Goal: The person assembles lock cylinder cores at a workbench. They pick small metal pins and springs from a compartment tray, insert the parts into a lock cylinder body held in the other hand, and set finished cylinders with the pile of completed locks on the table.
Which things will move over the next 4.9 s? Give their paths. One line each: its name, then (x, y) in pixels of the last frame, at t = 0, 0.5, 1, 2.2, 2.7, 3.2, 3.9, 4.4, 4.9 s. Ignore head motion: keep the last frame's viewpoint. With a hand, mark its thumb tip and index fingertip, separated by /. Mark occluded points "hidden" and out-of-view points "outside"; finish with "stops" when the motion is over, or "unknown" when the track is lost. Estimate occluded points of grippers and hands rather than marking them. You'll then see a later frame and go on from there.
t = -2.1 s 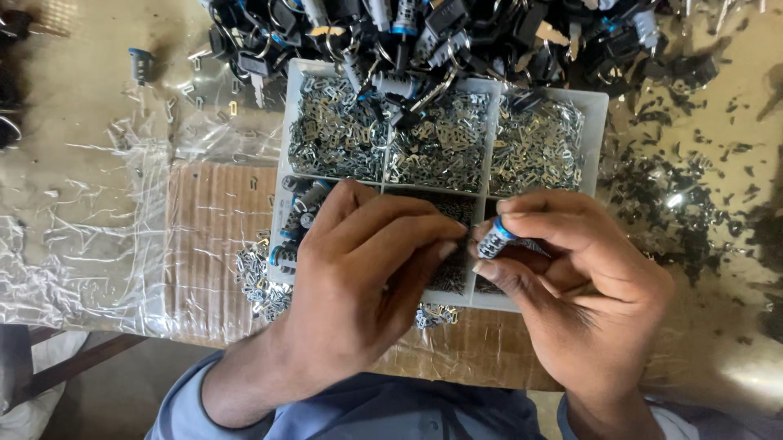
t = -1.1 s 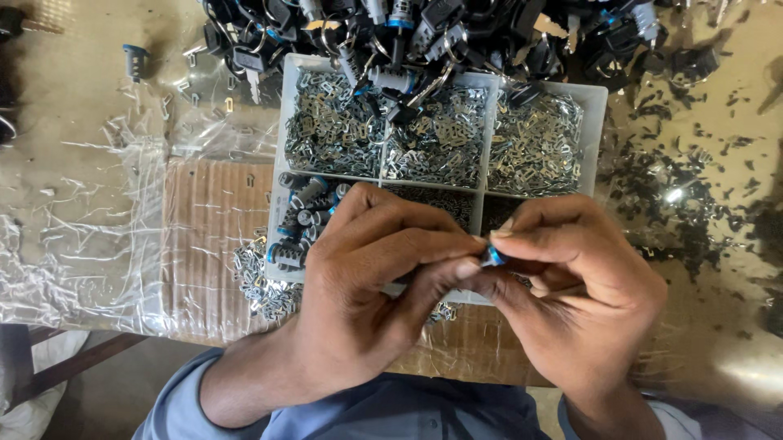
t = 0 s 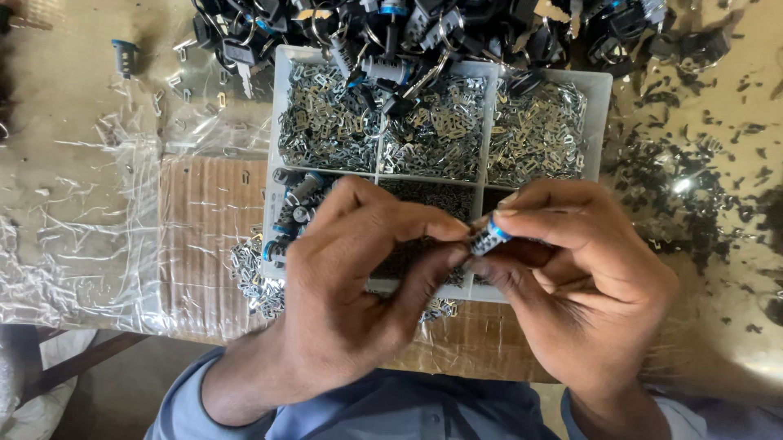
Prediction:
grey lock cylinder with blue ring: (489, 237) (494, 230) (492, 237) (501, 231) (493, 253) (499, 231) (493, 236) (487, 240) (535, 423)
left hand: (452, 252)/(449, 224) (445, 244)/(432, 234) (447, 251)/(451, 227) (449, 234)/(439, 225) (461, 272)/(444, 255) (446, 240)/(450, 221) (436, 236)/(435, 221) (427, 222)/(422, 218) outside
right hand: (492, 250)/(510, 217) (494, 247)/(517, 203) (497, 251)/(515, 214) (498, 244)/(523, 203) (487, 251)/(510, 232) (496, 246)/(521, 211) (491, 245)/(511, 207) (469, 255)/(493, 212) outside/(554, 417)

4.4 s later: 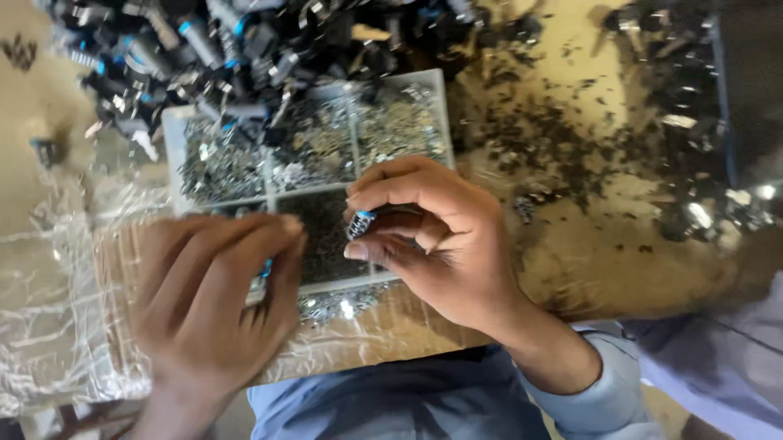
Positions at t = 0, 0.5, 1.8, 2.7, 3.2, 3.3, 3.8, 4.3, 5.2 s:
grey lock cylinder with blue ring: (360, 224) (510, 396) (565, 309) (424, 397) (410, 399) (414, 399) (438, 403) (410, 392) (432, 410)
left hand: (311, 222)/(298, 218) (674, 100)/(673, 83) (384, 374)/(391, 347) (367, 389)/(363, 340) (375, 411)/(365, 398) (374, 407)/(370, 397) (347, 378)/(344, 351) (371, 406)/(372, 399) (353, 383)/(359, 365)
right hand: (352, 241)/(354, 199) (508, 416)/(524, 384) (558, 337)/(585, 300) (422, 430)/(427, 380) (407, 421)/(417, 378) (410, 424)/(417, 380) (430, 424)/(437, 379) (408, 418)/(413, 378) (426, 432)/(436, 384)

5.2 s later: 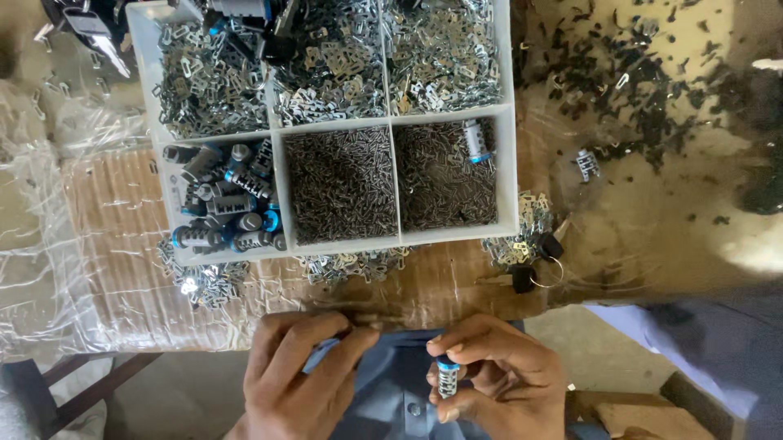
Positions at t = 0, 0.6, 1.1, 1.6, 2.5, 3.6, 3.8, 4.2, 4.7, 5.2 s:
grey lock cylinder with blue ring: (448, 376) (451, 356) (510, 358) (513, 376) (421, 393) (419, 373) (435, 360) (444, 358) (415, 401) (455, 365)
left hand: (365, 347)/(374, 330) (438, 368)/(439, 367) (461, 299)/(475, 241) (465, 324)/(454, 256) (408, 423)/(404, 402) (247, 298)/(248, 284) (295, 352)/(301, 348) (365, 347)/(364, 338) (395, 425)/(395, 395) (367, 347)/(370, 335)
right hand: (440, 398)/(455, 351) (457, 382)/(462, 341) (498, 381)/(521, 342) (498, 394)/(524, 354) (421, 398)/(421, 365) (414, 393)/(422, 343) (426, 382)/(439, 331) (439, 384)/(451, 331) (423, 416)/(417, 373) (450, 386)/(458, 340)

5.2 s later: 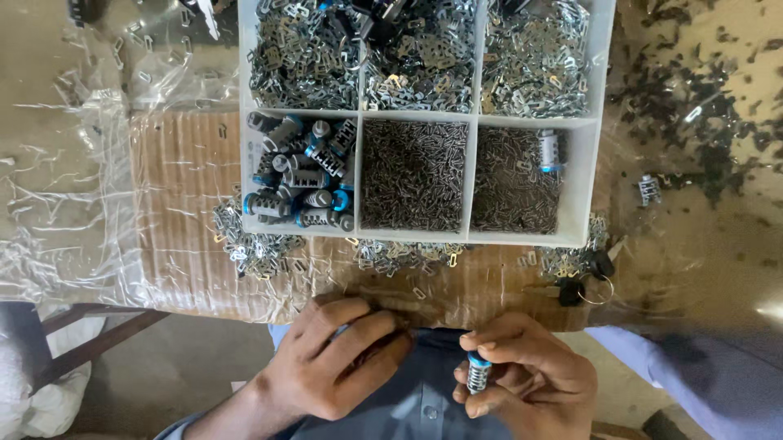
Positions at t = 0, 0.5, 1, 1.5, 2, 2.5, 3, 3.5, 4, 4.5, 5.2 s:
grey lock cylinder with blue ring: (477, 373) (454, 362) (468, 365) (598, 371) (427, 354) hidden hidden hidden hidden hidden hidden
grey lock cylinder with blue ring: (548, 150) (548, 150) (548, 150) (548, 150) (548, 150) (552, 145) (472, 143) (512, 132) (482, 176) (475, 168) (480, 162)
pair of black-headed keys on a ring: (587, 280) (587, 280) (587, 280) (596, 269) (357, 356) hidden hidden hidden hidden hidden hidden
left hand: (393, 342)/(402, 331) (415, 361)/(411, 361) (464, 391)/(462, 384) (565, 334)/(611, 286) (409, 361)/(381, 349) (404, 227)/(415, 205) (429, 178)/(416, 165) (434, 187)/(434, 167) (459, 187)/(458, 167) (451, 199)/(445, 174) (437, 179)/(425, 163)
right hand: (468, 392)/(484, 348) (448, 380)/(462, 337) (466, 385)/(479, 347) (605, 386)/(608, 356) (448, 358)/(447, 341) (539, 182)/(576, 153) (455, 152)/(461, 122) (527, 169)/(511, 123) (486, 212)/(504, 159) (487, 208)/(493, 169) (481, 204)/(495, 140)

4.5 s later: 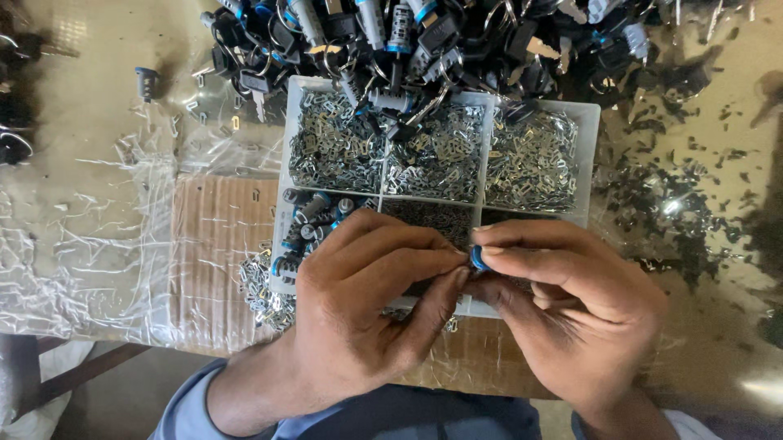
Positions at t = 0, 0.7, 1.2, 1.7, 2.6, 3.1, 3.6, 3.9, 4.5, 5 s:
grey lock cylinder with blue ring: (477, 259) (482, 253) (478, 257) (469, 260) (477, 254) (461, 278) (488, 250) (493, 245) (487, 261) (484, 280)
left hand: (455, 274)/(451, 255) (444, 257)/(434, 245) (459, 267)/(450, 251) (450, 276)/(446, 260) (453, 278)/(445, 257) (449, 303)/(440, 285) (442, 252)/(438, 229) (443, 262)/(433, 237) (459, 271)/(446, 247) (459, 280)/(440, 263)
right hand: (486, 280)/(492, 250) (481, 277)/(495, 224) (483, 274)/(490, 238) (480, 279)/(484, 242) (486, 275)/(494, 228) (471, 298)/(470, 269) (488, 269)/(500, 223) (494, 263)/(511, 218) (480, 273)/(498, 238) (463, 286)/(493, 262)

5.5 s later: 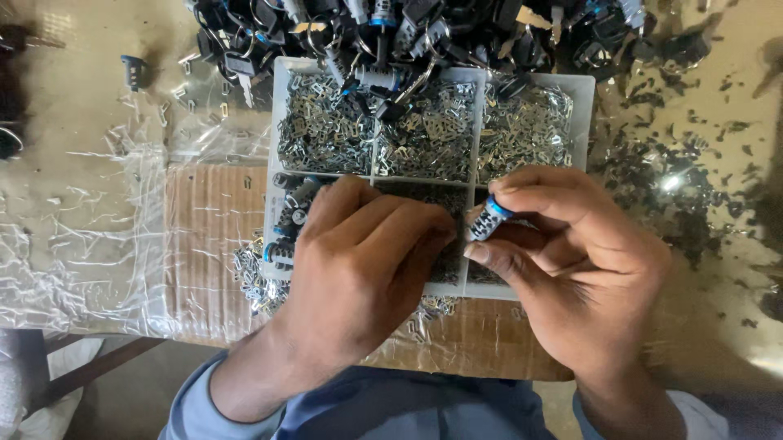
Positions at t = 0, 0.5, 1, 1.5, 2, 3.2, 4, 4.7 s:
grey lock cylinder with blue ring: (488, 219) (481, 253) (493, 210) (518, 409) (510, 404) (574, 416) (439, 433) (446, 407)
left hand: (439, 229)/(444, 220) (452, 252)/(446, 230) (450, 217)/(444, 208) (746, 258)/outside (508, 344)/(535, 333) (489, 365)/(499, 310) outside/(407, 415) (413, 411)/(407, 405)
right hand: (481, 240)/(505, 193) (475, 261)/(507, 242) (483, 235)/(515, 182) (505, 431)/(522, 406) (502, 434)/(527, 394) (559, 437)/(604, 409) outside/(442, 413) (440, 432)/(456, 386)

